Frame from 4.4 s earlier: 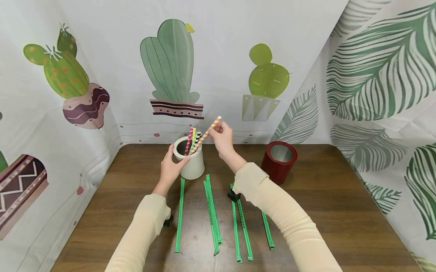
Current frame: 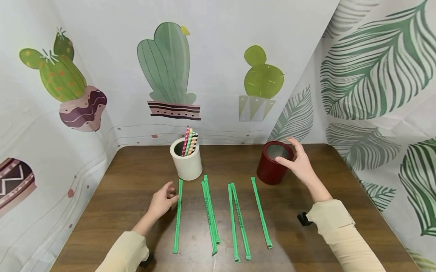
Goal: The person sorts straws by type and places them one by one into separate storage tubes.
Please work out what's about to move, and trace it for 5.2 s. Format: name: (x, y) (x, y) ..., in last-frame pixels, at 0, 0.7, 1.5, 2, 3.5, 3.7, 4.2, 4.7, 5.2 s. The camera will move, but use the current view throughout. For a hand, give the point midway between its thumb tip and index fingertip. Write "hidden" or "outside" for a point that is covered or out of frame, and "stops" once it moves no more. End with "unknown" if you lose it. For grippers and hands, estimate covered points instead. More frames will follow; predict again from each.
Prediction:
green wrapped straw: (178, 215) (178, 215) (181, 215) (181, 215) (198, 198) (201, 187) (215, 160) (226, 139) (238, 125)
left hand: (176, 189) (179, 195) (181, 195) (181, 195) (204, 177) (208, 169) (216, 143) (223, 123) (230, 112)

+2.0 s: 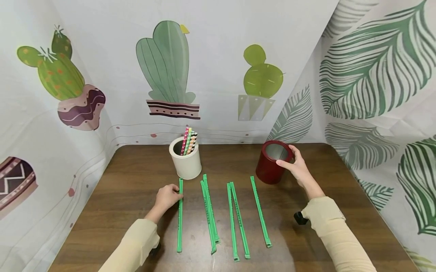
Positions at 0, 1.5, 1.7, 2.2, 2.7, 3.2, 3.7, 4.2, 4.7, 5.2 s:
green wrapped straw: (181, 215) (197, 197) (200, 187) (214, 160) (226, 138) (237, 125) (252, 127) (261, 140) (268, 149) (268, 148)
left hand: (180, 195) (204, 177) (207, 168) (215, 142) (222, 122) (230, 111) (245, 116) (258, 131) (266, 142) (258, 146)

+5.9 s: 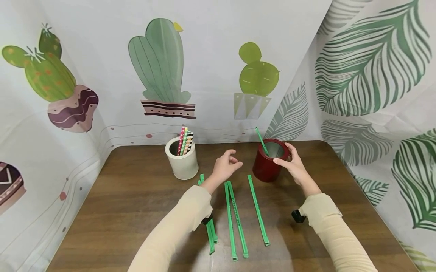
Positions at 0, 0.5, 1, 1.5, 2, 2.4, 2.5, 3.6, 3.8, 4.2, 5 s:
green wrapped straw: (208, 228) (208, 228) (208, 228) (208, 228) (203, 216) (200, 217) (200, 218) (202, 217) (205, 215) (210, 208) (219, 192)
left hand: (240, 158) (229, 177) (215, 186) (205, 191) (202, 193) (202, 193) (202, 193) (207, 189) (209, 186) (213, 180) (217, 168)

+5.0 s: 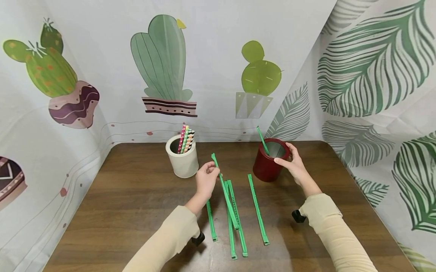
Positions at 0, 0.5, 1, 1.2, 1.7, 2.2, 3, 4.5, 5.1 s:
green wrapped straw: (225, 192) (218, 187) (228, 175) (231, 167) (234, 144) (242, 125) (257, 138) (264, 147) (264, 147)
left hand: (218, 167) (221, 161) (225, 152) (226, 147) (229, 128) (234, 115) (253, 128) (241, 142) (223, 158)

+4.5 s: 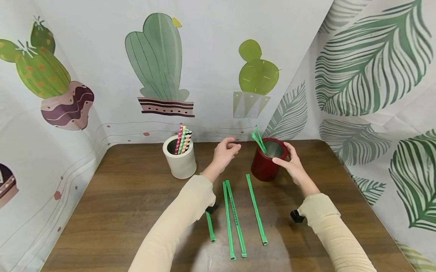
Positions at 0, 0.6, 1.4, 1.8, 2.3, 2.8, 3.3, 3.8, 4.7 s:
green wrapped straw: (208, 217) (208, 217) (208, 217) (205, 207) (206, 207) (204, 208) (202, 209) (206, 203) (223, 182)
left hand: (239, 142) (221, 159) (205, 177) (205, 182) (207, 186) (206, 186) (206, 187) (211, 178) (222, 154)

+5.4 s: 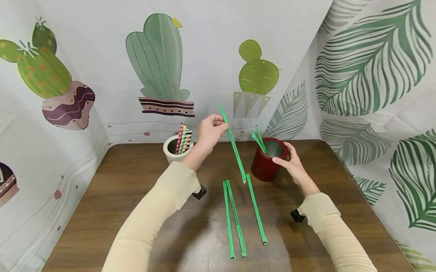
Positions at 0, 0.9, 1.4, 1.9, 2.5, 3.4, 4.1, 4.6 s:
green wrapped straw: (233, 144) (241, 122) (248, 131) (256, 141) (261, 146) stops
left hand: (228, 123) (231, 108) (238, 121) (248, 130) (255, 137) (244, 149) (232, 170) (230, 186)

